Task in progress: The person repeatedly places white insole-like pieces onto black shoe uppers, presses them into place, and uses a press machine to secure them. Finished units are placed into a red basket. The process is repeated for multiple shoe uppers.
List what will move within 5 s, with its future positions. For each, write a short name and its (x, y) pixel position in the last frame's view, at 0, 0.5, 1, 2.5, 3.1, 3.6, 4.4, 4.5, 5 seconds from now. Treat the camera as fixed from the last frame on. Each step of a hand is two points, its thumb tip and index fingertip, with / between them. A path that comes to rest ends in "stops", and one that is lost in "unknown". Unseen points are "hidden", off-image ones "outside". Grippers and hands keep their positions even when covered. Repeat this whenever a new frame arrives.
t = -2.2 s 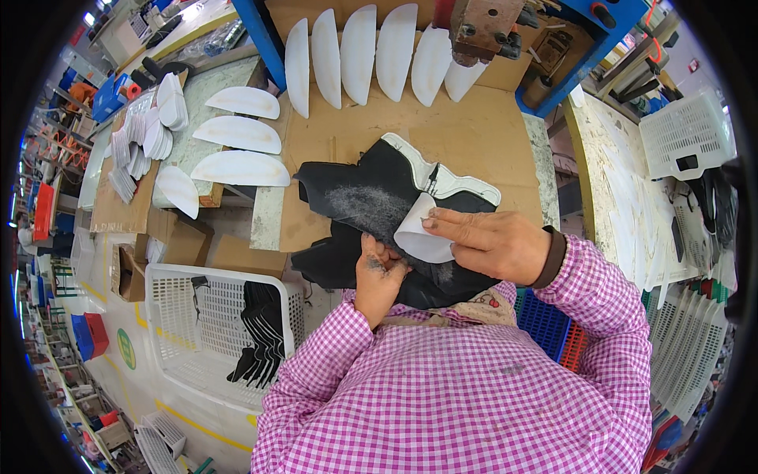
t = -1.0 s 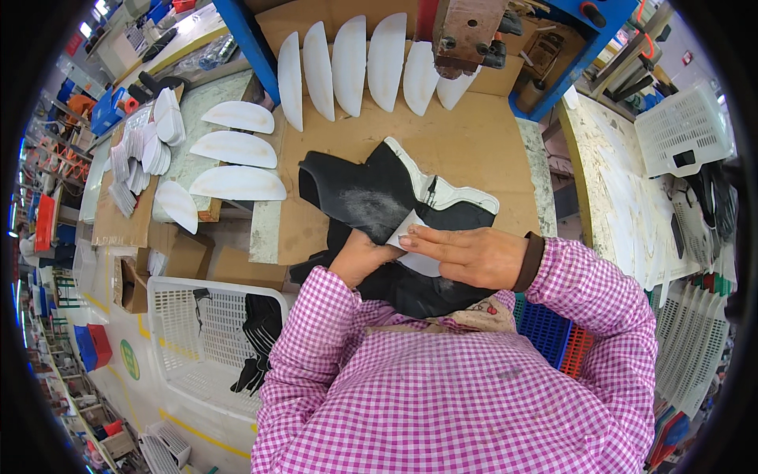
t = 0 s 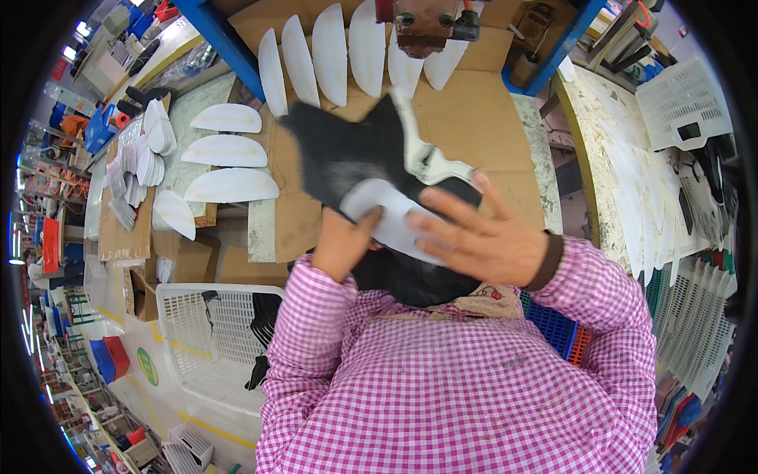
black shoe upper with white collar: (379, 178) (369, 158) (400, 182) (364, 190) (419, 159) (433, 167) (434, 167) (409, 206) (361, 226)
white half-moon insert: (393, 218) (373, 202) (393, 223) (384, 221) (423, 191) (456, 186) (439, 199) hidden hidden
left hand: (374, 210)/(375, 201) (336, 195)/(336, 183) (362, 222)/(362, 212) (334, 234)/(324, 218) (365, 209)/(364, 194) (431, 244)/(424, 230) (409, 228)/(410, 222) (420, 230)/(411, 213) (396, 249)/(369, 213)
right hand: (457, 246)/(429, 235) (484, 237)/(485, 171) (474, 223)/(469, 198) (465, 265)/(458, 232) (490, 207)/(459, 174) (476, 182)/(472, 164) (451, 201)/(453, 181) (439, 219)/(437, 186) (395, 244)/(380, 199)

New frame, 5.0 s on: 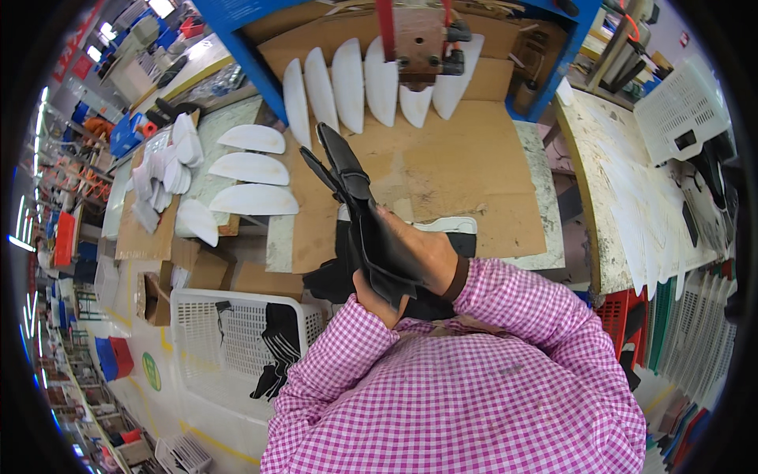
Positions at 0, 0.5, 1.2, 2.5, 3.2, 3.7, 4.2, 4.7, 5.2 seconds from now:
black shoe upper with white collar: (370, 231) (274, 321) (207, 335) (280, 331) stops
black shoe upper with white collar: (338, 275) (338, 275) (338, 275) (386, 214) (379, 148) (393, 159) (397, 135) (386, 161) (390, 149)
left hand: (403, 263)/(379, 229) (160, 314)/(201, 276) (228, 374)/(224, 369) (337, 231)/(341, 213) (282, 189)/(287, 174) (284, 194)/(295, 180) (290, 149)/(302, 140) (284, 181)/(290, 175) (292, 175)/(289, 168)
right hand: (402, 257)/(389, 214) (340, 264)/(300, 260) (415, 230)/(394, 204) (487, 183)/(481, 140) (482, 155)/(479, 138) (510, 172)/(505, 154) (506, 156)/(506, 141) (496, 175)/(495, 157) (496, 160)/(497, 143)

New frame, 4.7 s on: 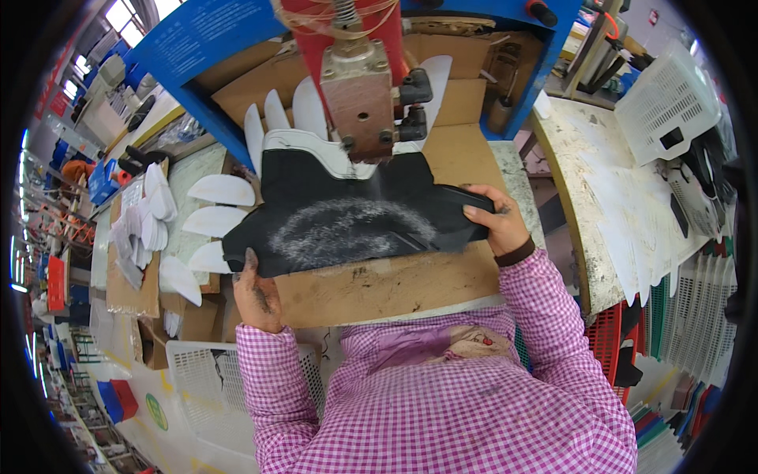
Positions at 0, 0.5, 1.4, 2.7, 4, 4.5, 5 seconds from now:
black shoe upper with white collar: (355, 213) (359, 198) (376, 256) (387, 282) (387, 282) (387, 282) (355, 265)
white half-moon insert: (436, 85) (436, 85) (436, 85) (428, 237) (453, 249) (434, 267) (422, 257)
left hand: (254, 247)/(260, 236) (262, 237)/(259, 226) (277, 300)/(283, 282) (415, 228)/(377, 196) (365, 332)/(381, 331) (372, 321)/(375, 319) (378, 317)/(359, 300)
right hand: (474, 211)/(472, 191) (474, 195)/(473, 175) (475, 252)/(474, 233) (494, 281)/(494, 272) (485, 256)/(487, 247) (468, 275)/(470, 267) (454, 264)/(455, 258)

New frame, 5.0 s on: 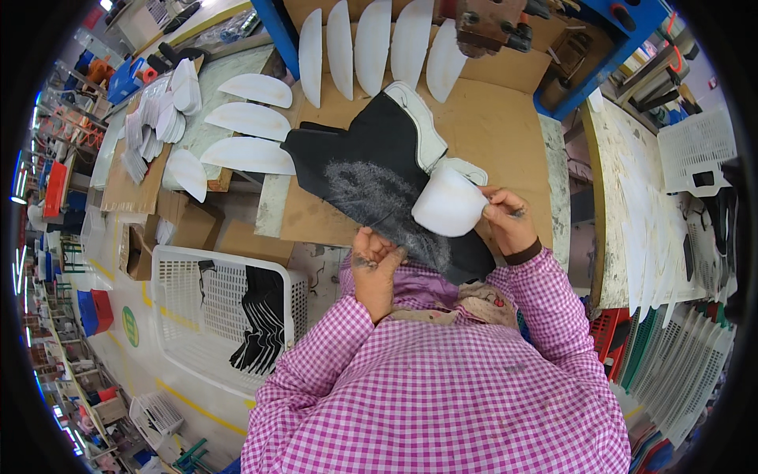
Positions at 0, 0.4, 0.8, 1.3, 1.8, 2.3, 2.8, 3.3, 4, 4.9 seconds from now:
black shoe upper with white collar: (388, 184) (387, 178) (381, 168) (382, 163) (378, 160) (392, 156) (364, 159) (377, 154) (384, 205) (434, 212)
white half-moon insert: (449, 203) (445, 198) (401, 204) (396, 208) (402, 209) (407, 212) (387, 202) (390, 193) (397, 231) hidden
left hand: (396, 248)/(380, 226) (390, 236)/(376, 211) (402, 238)/(387, 210) (406, 239)/(390, 211) (385, 233)/(385, 196) (408, 223)/(410, 190) (380, 201)/(379, 184) (371, 190)/(374, 180) (370, 238)/(358, 228) (404, 250)/(416, 218)
right hand: (488, 211)/(491, 206) (485, 206)/(486, 199) (434, 231)/(432, 217) (428, 241)/(425, 226) (444, 245)/(439, 230) (438, 252)/(446, 242) (465, 243)/(447, 218) (485, 212)/(452, 213) (450, 274)/(451, 280) (405, 266)/(394, 246)

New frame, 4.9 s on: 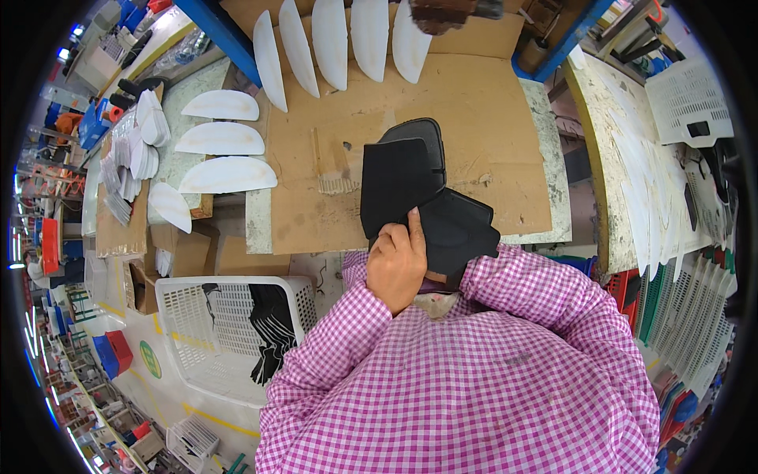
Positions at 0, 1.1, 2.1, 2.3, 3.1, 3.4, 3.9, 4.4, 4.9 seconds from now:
black shoe upper with white collar: (424, 201) (402, 176) (363, 211) (350, 195) (279, 304) (252, 360) (235, 322) hidden hidden
white half-moon insert: hidden (448, 195) (384, 218) (371, 223) hidden hidden hidden hidden hidden
red plastic basket: (616, 290) (616, 290) (616, 290) (616, 290) (616, 290) (616, 290) (616, 290) (616, 290) (619, 340)
left hand: (399, 245)/(407, 210) (396, 270)/(390, 248) (382, 244)/(365, 227) (371, 251)/(362, 236) (166, 346)/(185, 302) (192, 384)/(181, 349) (233, 353)/(232, 349) (296, 242)/(299, 232) (465, 232)/(483, 219)
right hand: (404, 259)/(389, 240) (458, 198)/(448, 179) (391, 239)/(383, 201) (390, 219)/(388, 189) (329, 258)/(283, 264) (283, 304)/(239, 339) (423, 239)/(392, 221) (633, 288)/(647, 278) (583, 335)/(592, 333)

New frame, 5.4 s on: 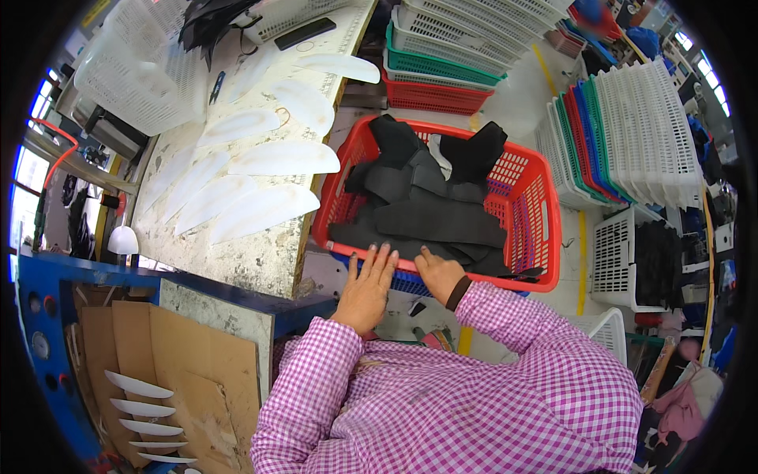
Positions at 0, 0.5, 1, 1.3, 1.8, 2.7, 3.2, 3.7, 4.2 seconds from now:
red plastic basket: (438, 204) (424, 217) stops
stack of black shoe uppers: (429, 213) (429, 213) (398, 232) (400, 232) (402, 237) (359, 422) (158, 343) outside outside
bundle of black shoe uppers: (438, 156) (438, 156) (438, 156) (438, 156) (438, 156) (438, 156) (416, 192) (404, 191) (396, 191)
left hand: (381, 298)/(394, 256) (386, 295)/(392, 252) (393, 318)/(400, 282) (389, 319)/(400, 286) (384, 315)/(399, 284) (362, 317)/(363, 281) (186, 440)/(152, 419) outside outside
right hand: (425, 268)/(424, 260) (441, 203)/(445, 169) (432, 237)/(443, 200) (449, 251)/(445, 229) (435, 228)/(439, 199) (499, 302)/(485, 305) (433, 208)/(426, 202) (422, 231)/(418, 230) (425, 213)/(417, 212)

